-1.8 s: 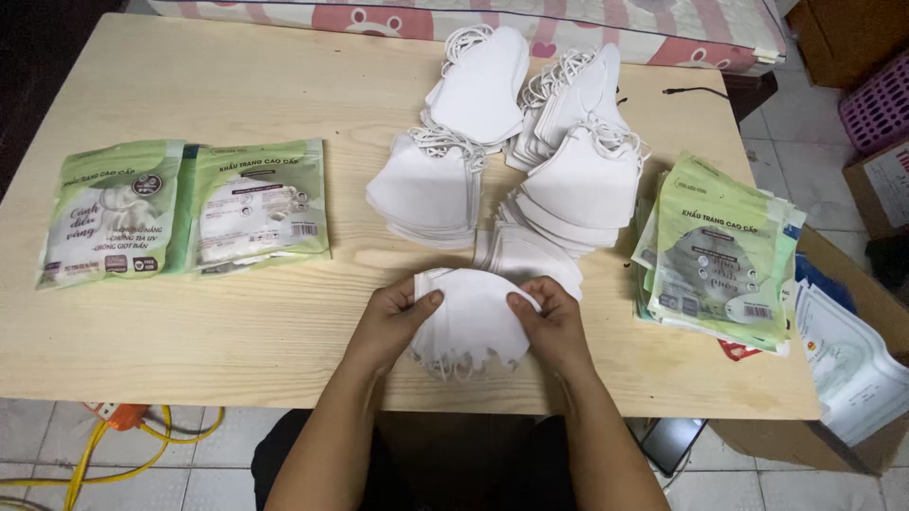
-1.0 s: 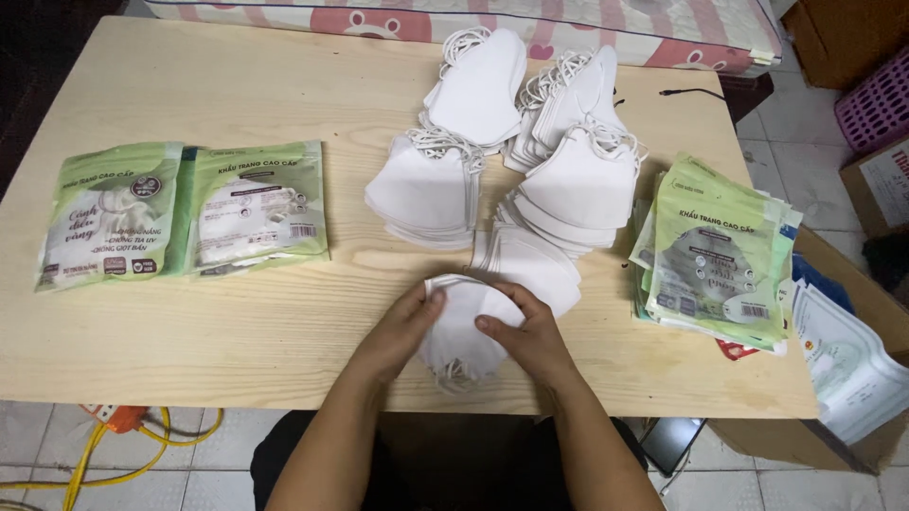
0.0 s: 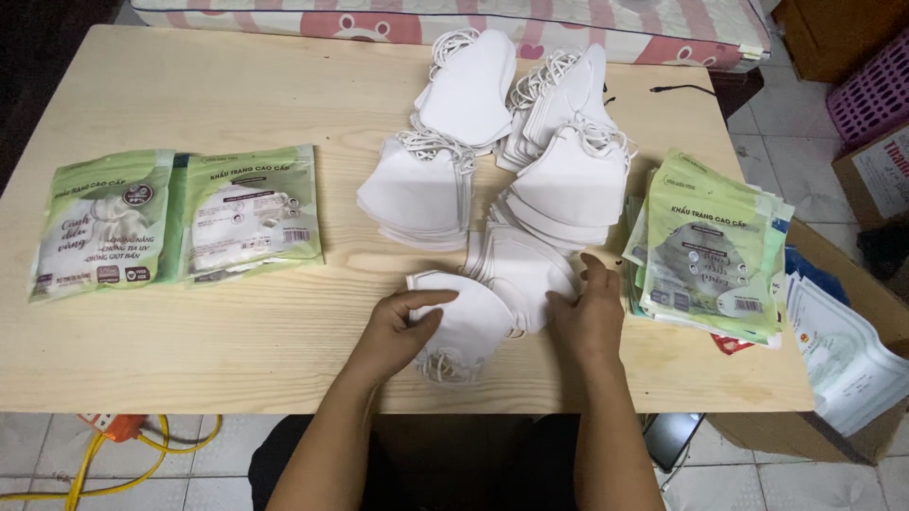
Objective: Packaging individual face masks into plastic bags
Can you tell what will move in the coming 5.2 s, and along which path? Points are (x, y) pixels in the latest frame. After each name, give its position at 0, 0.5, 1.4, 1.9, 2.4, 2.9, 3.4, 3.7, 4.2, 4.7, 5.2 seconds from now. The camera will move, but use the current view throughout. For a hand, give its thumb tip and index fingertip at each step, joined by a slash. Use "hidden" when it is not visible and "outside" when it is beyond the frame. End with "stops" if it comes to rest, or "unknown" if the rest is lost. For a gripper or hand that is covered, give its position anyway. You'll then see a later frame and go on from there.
white face mask: hidden hidden (525, 272) (540, 278) (483, 321) hidden hidden hidden hidden hidden hidden
white face mask: hidden hidden hidden hidden (525, 258) (525, 258) (522, 273) (553, 281) (482, 329) hidden hidden
left hand: (438, 314)/(456, 297) (443, 318)/(447, 280) (430, 296)/(438, 297) (423, 293)/(434, 292) (438, 298)/(450, 314) (437, 301)/(448, 309) (430, 302)/(442, 305) (425, 298)/(436, 295) (443, 312)/(455, 319) (436, 309)/(445, 318) (433, 301)/(441, 295)
right hand: (555, 295)/(587, 257) (581, 284)/(588, 278) (541, 295)/(567, 266) (581, 275)/(587, 270) (510, 301)/(517, 298) (521, 287)/(527, 281) (527, 290)/(541, 286) (588, 278)/(596, 277) (498, 312)/(507, 308) (530, 293)/(549, 273) (550, 279)/(557, 275)

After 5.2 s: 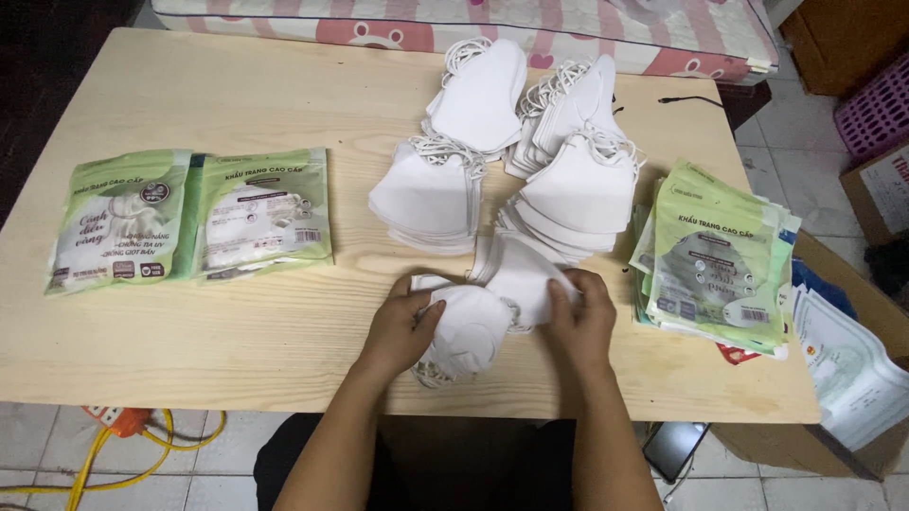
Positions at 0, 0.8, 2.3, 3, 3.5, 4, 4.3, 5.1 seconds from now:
stack of white face masks: (462, 329) (467, 337) (463, 325) (442, 333) (452, 331) (448, 328) (447, 328) (435, 339)
white face mask: (530, 280) (481, 329) hidden hidden hidden hidden hidden hidden
white face mask: hidden (532, 266) (551, 285) (490, 312) hidden hidden hidden hidden
white face mask: hidden hidden hidden (531, 266) (531, 266) (531, 276) (535, 277) (486, 312)
left hand: (440, 302)/(447, 296) (450, 306)/(464, 302) (422, 282)/(434, 269) (426, 294)/(438, 288) (430, 298)/(441, 290) (422, 295)/(432, 289) stops
right hand: (555, 281)/(563, 278) (507, 314)/(514, 313) (580, 282)/(588, 270) (531, 304)/(534, 298) (517, 302)/(523, 295) (558, 285)/(571, 275) (574, 283)/(580, 272) (527, 306)/(528, 300)

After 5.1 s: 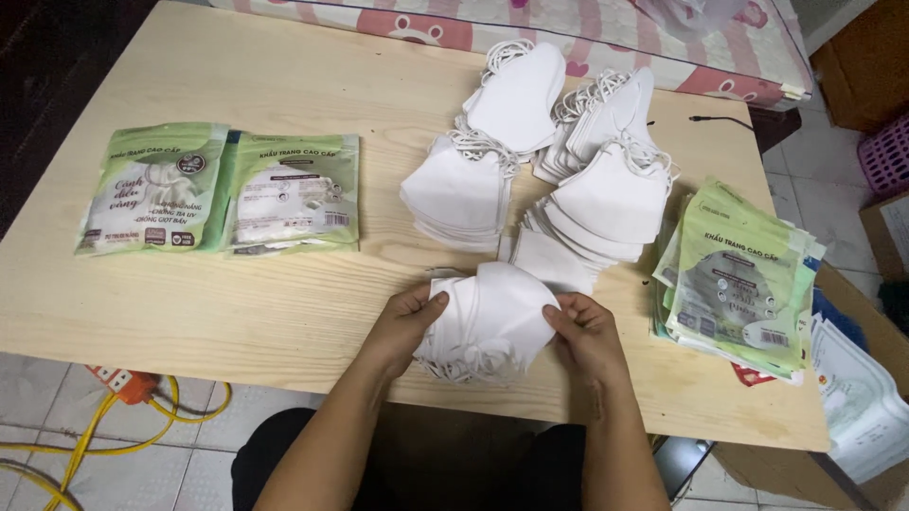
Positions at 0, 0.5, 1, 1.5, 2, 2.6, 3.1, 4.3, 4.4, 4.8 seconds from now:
stack of white face masks: (462, 332) (462, 329) (464, 329) (477, 324) (477, 322) (474, 321) (481, 325) (488, 334) stops
white face mask: (554, 263) (554, 263) (554, 263) (554, 263) (548, 272) (556, 283) hidden hidden hidden hidden
white face mask: hidden hidden hidden hidden hidden hidden (552, 266) (513, 320) (509, 323) (502, 322)
left hand: (450, 294)/(460, 286) (454, 296)/(465, 289) (452, 292)/(463, 286) (452, 299)/(460, 291) (445, 310)/(431, 261) (450, 312)/(458, 293) (460, 291)/(466, 289) (455, 288)/(471, 281) (448, 290)/(464, 290) (457, 289)/(471, 297)
right hand: (552, 309)/(552, 303) (530, 310)/(529, 305) (548, 315)/(548, 311) (562, 291)/(569, 291) (573, 287)/(581, 282) (603, 287)/(599, 282) (553, 295)/(562, 285) (559, 308)/(564, 299) (557, 311)/(562, 302) (544, 308)/(548, 301)

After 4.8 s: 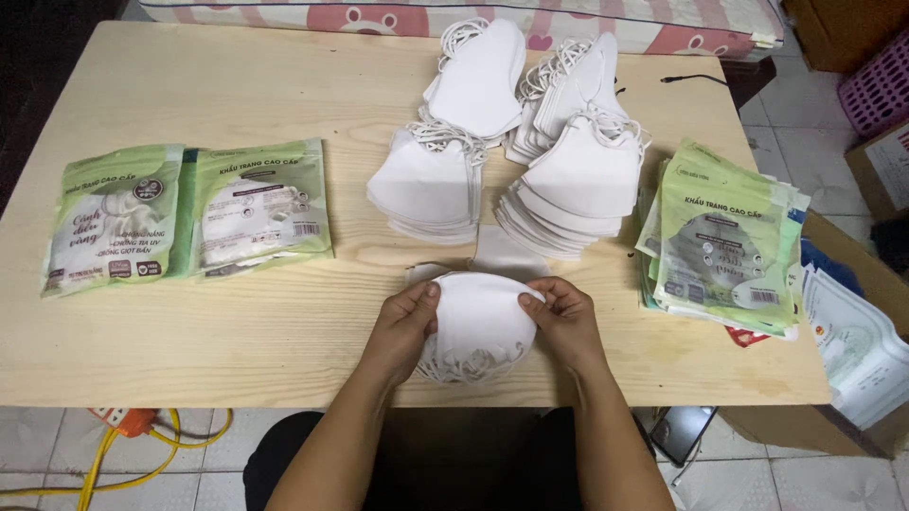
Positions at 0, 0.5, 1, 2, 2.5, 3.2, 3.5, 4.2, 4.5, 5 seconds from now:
stack of white face masks: (473, 328) (464, 326) (464, 318) (458, 320) (457, 319) (465, 327) (461, 321) (479, 325) (550, 282) (549, 286)
white face mask: (484, 317) (509, 308) hidden hidden hidden hidden hidden hidden hidden hidden
white face mask: (510, 251) (510, 251) (510, 251) (528, 295) (535, 277) (478, 316) hidden hidden hidden hidden
small bunch of white face masks: hidden hidden hidden hidden hidden hidden hidden (425, 286) (463, 309) (466, 301)
left hand: (433, 289)/(449, 295) (436, 286)/(448, 299) (431, 279)/(444, 276) (424, 283)/(436, 281) (423, 283)/(436, 281) (447, 288)/(462, 289) (441, 291)/(449, 289) (385, 268)/(390, 257) (432, 278)/(440, 270) (438, 284)/(460, 270)
right hand: (527, 297)/(530, 289) (544, 289)/(547, 280) (532, 279)/(530, 272) (556, 295)/(561, 286) (559, 283)/(568, 272) (503, 313)/(507, 284) (506, 295)/(510, 270) (480, 312)/(499, 265) (551, 282)/(578, 242) (575, 277)/(591, 241)

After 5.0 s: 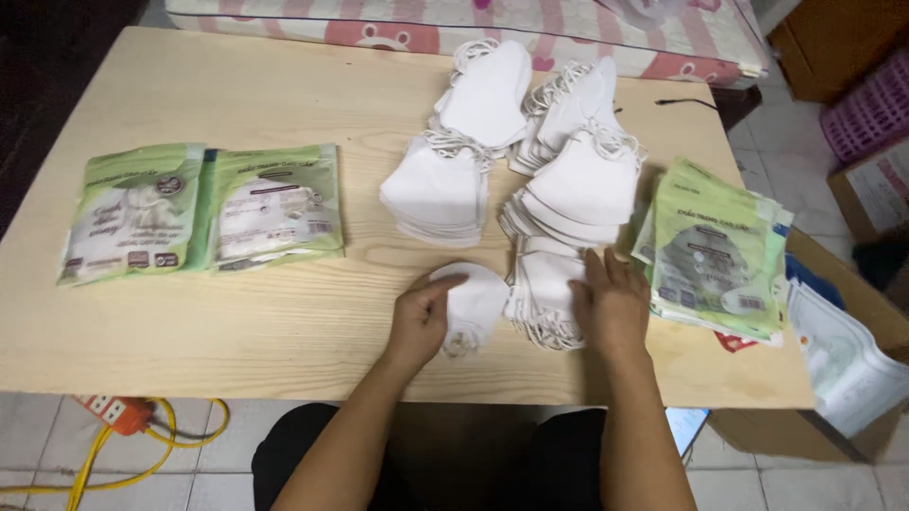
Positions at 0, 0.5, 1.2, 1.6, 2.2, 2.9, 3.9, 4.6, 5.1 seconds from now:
stack of white face masks: (548, 292) (542, 291) (580, 293) (580, 293) (580, 293) (580, 293) (539, 286) (542, 288) (556, 283)
small bunch of white face masks: (470, 302) (471, 309) (497, 323) (477, 319) (458, 310) (462, 311) (469, 321) (461, 314) (461, 311)
white face mask: hidden hidden hidden hidden hidden hidden hidden (535, 291) (499, 331)
left hand: (443, 286)/(465, 273) (442, 288)/(462, 279) (478, 307)/(480, 295) (456, 288)/(461, 285) (433, 279)/(437, 278) (436, 278)/(443, 275) (450, 283)/(455, 281) (437, 280)/(443, 280) (446, 283)/(451, 303)
right hand: (573, 284)/(589, 250) (572, 291)/(583, 261) (528, 311)/(541, 311) (699, 486)/(691, 465) (678, 431)/(694, 400) (679, 474)/(679, 438) (538, 296)/(584, 257) (569, 277)/(576, 263) (534, 305)/(533, 298)

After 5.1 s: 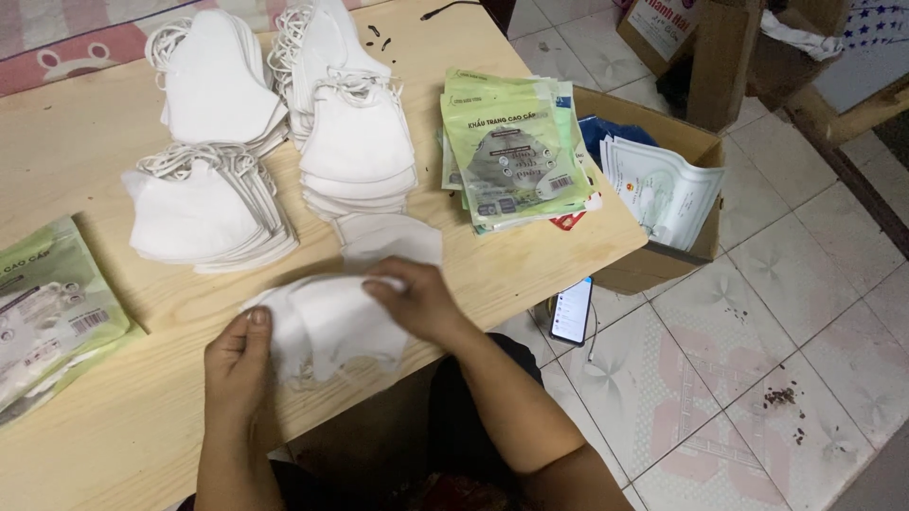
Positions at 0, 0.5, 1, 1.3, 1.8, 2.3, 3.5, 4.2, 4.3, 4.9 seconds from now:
small bunch of white face masks: (295, 329) (313, 327) (313, 322) (311, 324) (309, 321) (305, 326) (307, 319) (304, 336) (300, 335) (319, 348)
white face mask: (355, 324) (417, 321) (417, 321) (417, 321) (417, 321) (417, 321) (417, 323) (347, 305) (359, 317) (358, 326)
left hand: (262, 312)/(281, 328) (262, 313)/(270, 304) (262, 306)/(265, 296) (261, 310)/(263, 300) (259, 307)/(261, 295) (256, 313)/(256, 303) (257, 302)/(271, 297) (266, 317)/(265, 307) (262, 317)/(272, 306) (299, 318)/(313, 317)
right hand: (366, 286)/(364, 279) (574, 322)/(563, 313) (581, 319)/(583, 287) (589, 316)/(588, 284) (597, 319)/(593, 289) (590, 314)/(590, 284) (412, 307)/(416, 252) (335, 272)/(324, 258) (338, 292)/(330, 279) (346, 307)/(344, 298)

